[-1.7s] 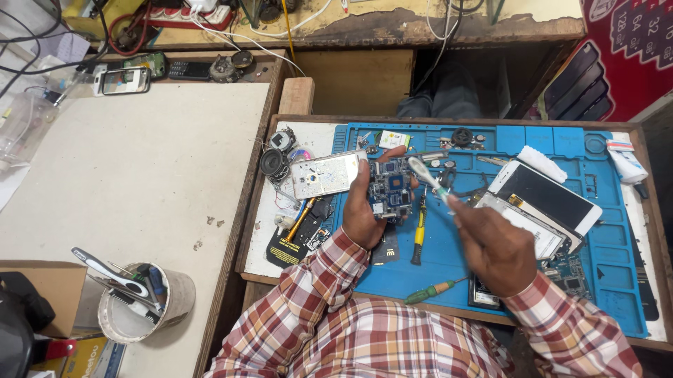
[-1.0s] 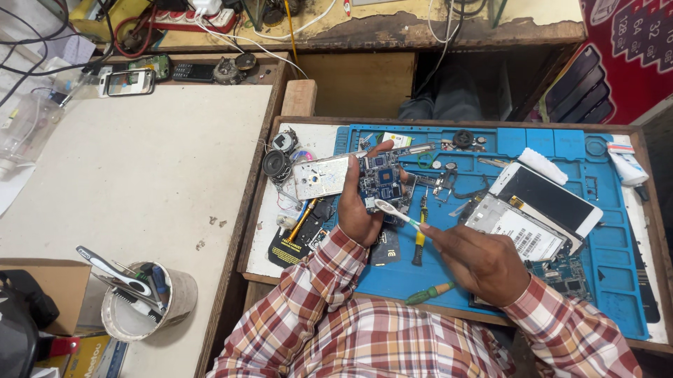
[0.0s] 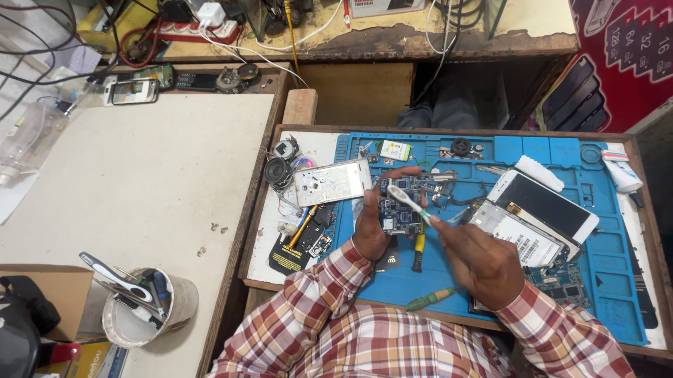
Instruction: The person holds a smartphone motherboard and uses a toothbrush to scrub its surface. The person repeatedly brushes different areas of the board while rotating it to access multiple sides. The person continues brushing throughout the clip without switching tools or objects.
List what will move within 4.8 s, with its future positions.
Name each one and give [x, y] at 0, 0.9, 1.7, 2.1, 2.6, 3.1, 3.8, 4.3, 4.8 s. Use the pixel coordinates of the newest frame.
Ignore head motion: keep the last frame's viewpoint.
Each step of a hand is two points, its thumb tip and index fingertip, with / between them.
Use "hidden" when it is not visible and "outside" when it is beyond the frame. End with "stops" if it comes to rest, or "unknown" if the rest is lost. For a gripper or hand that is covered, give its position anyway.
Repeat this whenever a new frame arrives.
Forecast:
blue smartphone motherboard: [402, 206] [368, 182] [367, 181] [376, 189] [386, 194] [379, 188] [407, 209] [396, 202] [382, 192]
white and green toothbrush: [425, 214] [424, 213] [411, 227] [422, 213] [427, 202] [405, 225] [423, 206] [420, 206] [405, 228]
left hand: [363, 194]/[416, 173] [321, 172]/[369, 146] [328, 187]/[364, 146] [345, 198]/[375, 150] [364, 214]/[389, 158] [343, 209]/[382, 151] [403, 257]/[425, 174] [354, 218]/[414, 165] [330, 202]/[397, 157]
right hand: [446, 246]/[436, 216] [445, 246]/[435, 215] [432, 252]/[421, 224] [436, 241]/[428, 215] [442, 235]/[432, 209] [427, 255]/[415, 225] [438, 240]/[432, 211] [437, 235]/[431, 208] [428, 257]/[413, 227]

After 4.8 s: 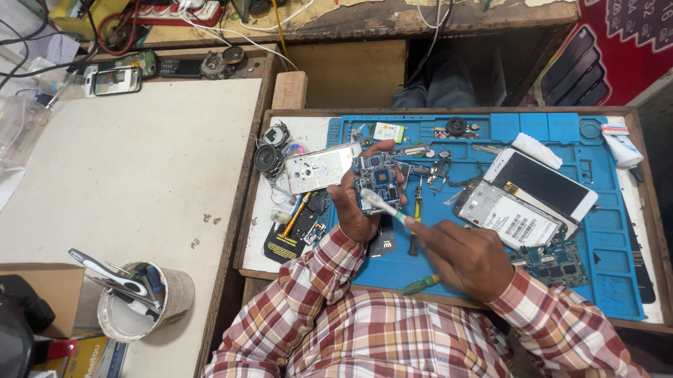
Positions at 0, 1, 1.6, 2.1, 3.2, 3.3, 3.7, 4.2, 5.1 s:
blue smartphone motherboard: [376, 182] [389, 187] [378, 182] [374, 176] [385, 188] [384, 186] [386, 184] [393, 189] [390, 187]
white and green toothbrush: [401, 217] [431, 189] [417, 201] [418, 201] [421, 199] [414, 203] [403, 220] [418, 200] [419, 205]
left hand: [322, 194]/[390, 145] [351, 194]/[402, 149] [336, 183]/[384, 140] [317, 162]/[384, 137] [317, 154]/[410, 159] [315, 158]/[406, 154] [322, 173]/[400, 155] [358, 198]/[409, 152] [380, 228]/[402, 149]
right hand: [425, 246]/[409, 216] [451, 221]/[442, 190] [436, 227]/[425, 198] [439, 224]/[423, 197] [437, 227]/[430, 200] [436, 231]/[427, 207] [431, 244]/[414, 219] [436, 231]/[429, 197] [439, 233]/[430, 207]

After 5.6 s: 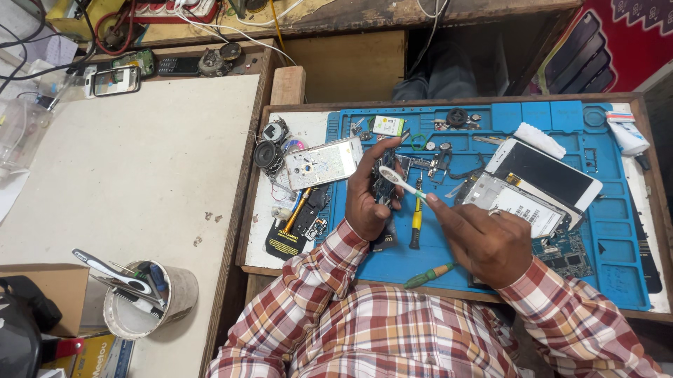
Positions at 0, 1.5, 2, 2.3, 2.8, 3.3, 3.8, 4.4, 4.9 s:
blue smartphone motherboard: [384, 180] [390, 186] [373, 174] [364, 165] [381, 177] [385, 178] [385, 178] [404, 197] [409, 198]
white and green toothbrush: [420, 194] [418, 194] [407, 208] [398, 216] [416, 196] [450, 168] [461, 160] [479, 153] [469, 154]
left hand: [377, 222]/[397, 140] [354, 201]/[406, 147] [334, 182]/[384, 137] [311, 168]/[367, 129] [344, 155]/[389, 131] [350, 157]/[392, 136] [347, 156]/[393, 137] [351, 164]/[431, 168] [349, 172]/[435, 166]
right hand: [443, 226]/[431, 199] [446, 228]/[428, 196] [431, 235]/[416, 207] [430, 243]/[409, 217] [439, 228]/[427, 193] [464, 199]/[462, 168] [472, 191]/[471, 158] [466, 201]/[468, 172] [459, 204]/[461, 179]

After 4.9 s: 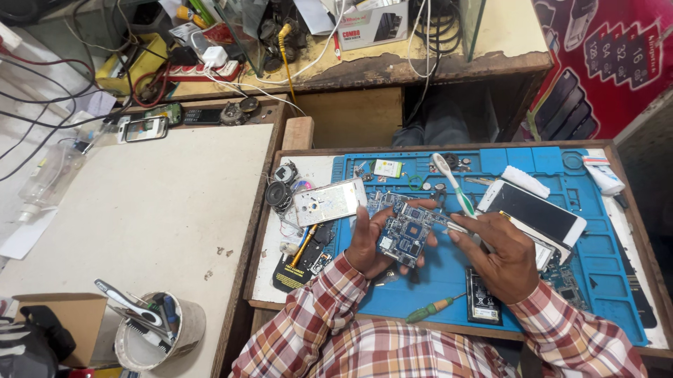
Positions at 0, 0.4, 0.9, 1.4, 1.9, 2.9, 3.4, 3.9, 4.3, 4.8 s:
blue smartphone motherboard: [407, 232] [416, 230] [405, 226] [403, 224] [400, 222] [393, 202] [379, 200] [385, 207] [391, 210] [394, 208]
white and green toothbrush: [461, 193] [469, 191] [471, 189] [473, 188] [470, 189] [472, 188] [451, 201] [454, 200] [442, 205] [430, 211]
left hand: [353, 208]/[431, 203] [396, 255]/[434, 193] [387, 250]/[424, 189] [364, 241]/[421, 186] [356, 230]/[420, 190] [371, 228]/[388, 166] [344, 195]/[371, 161] [356, 209]/[396, 190] [359, 211]/[403, 198] [379, 218]/[402, 193]
right hand: [454, 239]/[455, 216] [460, 235]/[462, 215] [463, 235]/[461, 214] [462, 236]/[463, 217] [458, 238]/[461, 218] [469, 229]/[462, 211] [461, 236]/[461, 203] [463, 232]/[462, 201] [453, 238]/[447, 209] [449, 247]/[440, 215]

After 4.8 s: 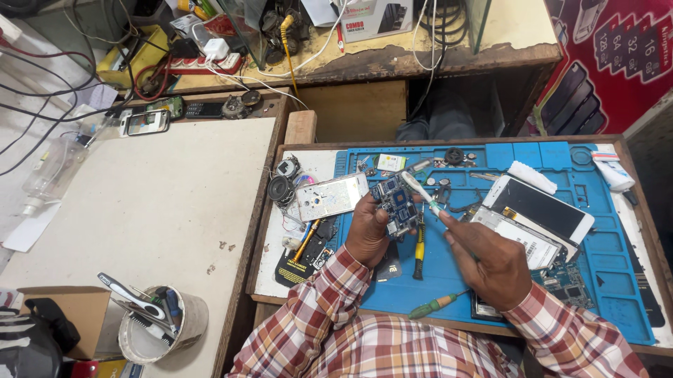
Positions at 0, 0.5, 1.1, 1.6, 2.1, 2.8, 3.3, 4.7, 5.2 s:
blue smartphone motherboard: [396, 203] [367, 185] [372, 194] [384, 199] [398, 210] [398, 209] [402, 213] [388, 198] [402, 207]
white and green toothbrush: [433, 206] [418, 218] [405, 231] [409, 228] [419, 221] [419, 221] [425, 218] [412, 224] [428, 211]
left hand: [381, 213]/[404, 187] [341, 187]/[361, 158] [338, 188]/[368, 158] [353, 196]/[387, 165] [376, 209]/[406, 174] [376, 202]/[404, 173] [387, 212]/[409, 181] [366, 192]/[386, 162] [388, 202]/[400, 167]
right hand: [452, 242]/[443, 210] [447, 250]/[430, 222] [430, 263]/[417, 234] [434, 261]/[421, 233] [447, 258]/[430, 232] [444, 258]/[428, 232] [447, 251]/[431, 225] [437, 258]/[421, 233] [445, 245]/[435, 214]

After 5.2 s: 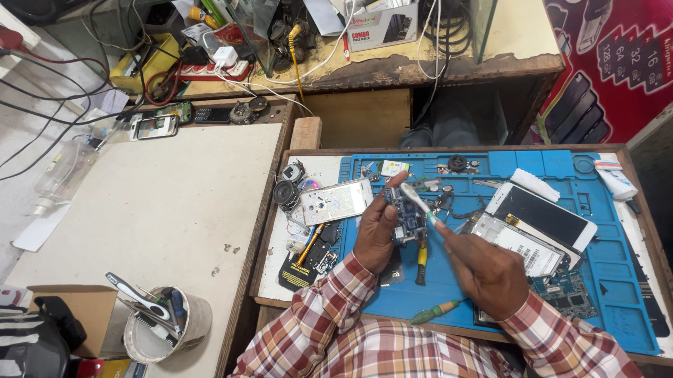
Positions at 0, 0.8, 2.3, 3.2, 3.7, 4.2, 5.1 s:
blue smartphone motherboard: [406, 213] [384, 194] [398, 208] [394, 209] [398, 211] [391, 210] [395, 215]
white and green toothbrush: [432, 217] [416, 230] [451, 207] [422, 230] [420, 232] [429, 222] [430, 218]
left hand: [392, 207]/[404, 173] [365, 192]/[374, 161] [379, 201]/[390, 168] [380, 203]/[391, 169] [392, 211]/[396, 172] [362, 197]/[394, 170] [378, 208]/[399, 175]
right hand: [449, 251]/[439, 220] [440, 266]/[426, 236] [464, 237]/[459, 209] [443, 260]/[433, 230] [443, 264]/[433, 236] [449, 254]/[438, 223] [451, 254]/[439, 222]

